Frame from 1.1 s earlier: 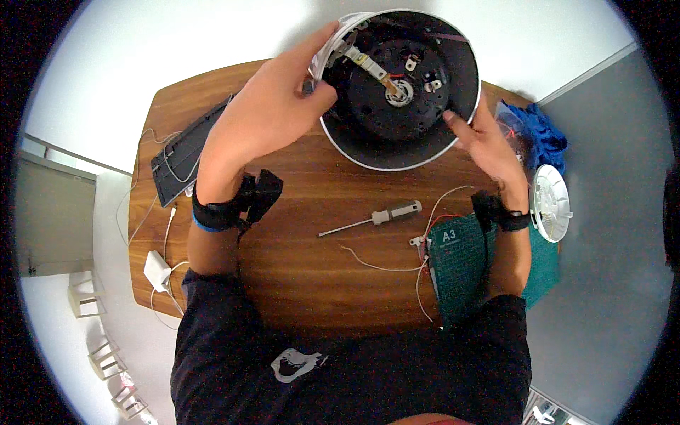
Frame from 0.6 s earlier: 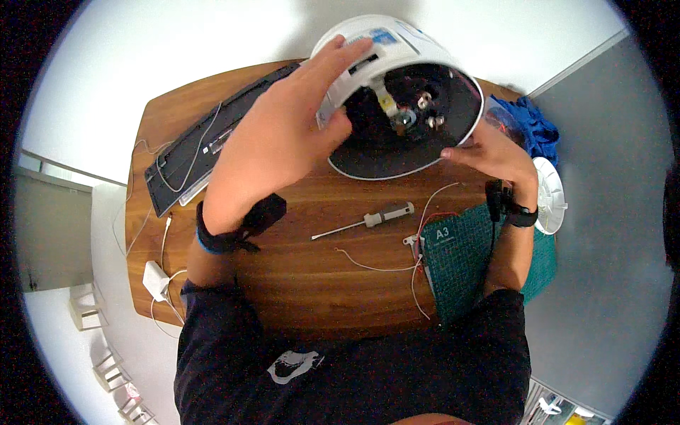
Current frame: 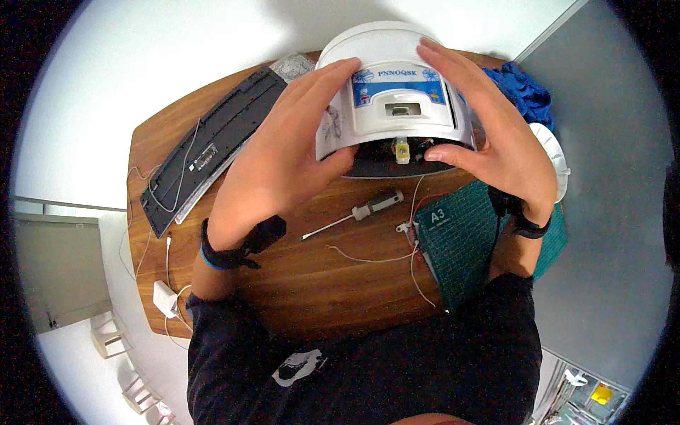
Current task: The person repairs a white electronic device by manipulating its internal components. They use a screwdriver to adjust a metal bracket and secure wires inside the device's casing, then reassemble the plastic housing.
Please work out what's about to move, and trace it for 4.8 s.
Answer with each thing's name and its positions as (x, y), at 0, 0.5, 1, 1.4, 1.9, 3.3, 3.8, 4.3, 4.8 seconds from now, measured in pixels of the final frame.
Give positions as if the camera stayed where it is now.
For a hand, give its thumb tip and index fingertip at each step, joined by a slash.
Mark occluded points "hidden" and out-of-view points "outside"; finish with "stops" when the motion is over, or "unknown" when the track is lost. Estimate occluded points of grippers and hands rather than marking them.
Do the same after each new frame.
white rice cooker body: (395, 98) (395, 99) (392, 99) (396, 101) (403, 99) (395, 108) (355, 96) (344, 100) (349, 100)
left hand: (339, 147)/(362, 65) (356, 151)/(376, 69) (356, 136)/(390, 64) (364, 120)/(400, 68) (372, 133)/(403, 67) (322, 109)/(351, 56) (273, 99)/(266, 110) (270, 87)/(254, 121) (281, 100)/(307, 40)
right hand: (436, 148)/(424, 55) (442, 134)/(417, 68) (447, 131)/(418, 68) (447, 138)/(430, 75) (435, 146)/(439, 74) (442, 122)/(441, 72) (426, 85)/(427, 67) (444, 98)/(433, 101) (454, 151)/(454, 145)

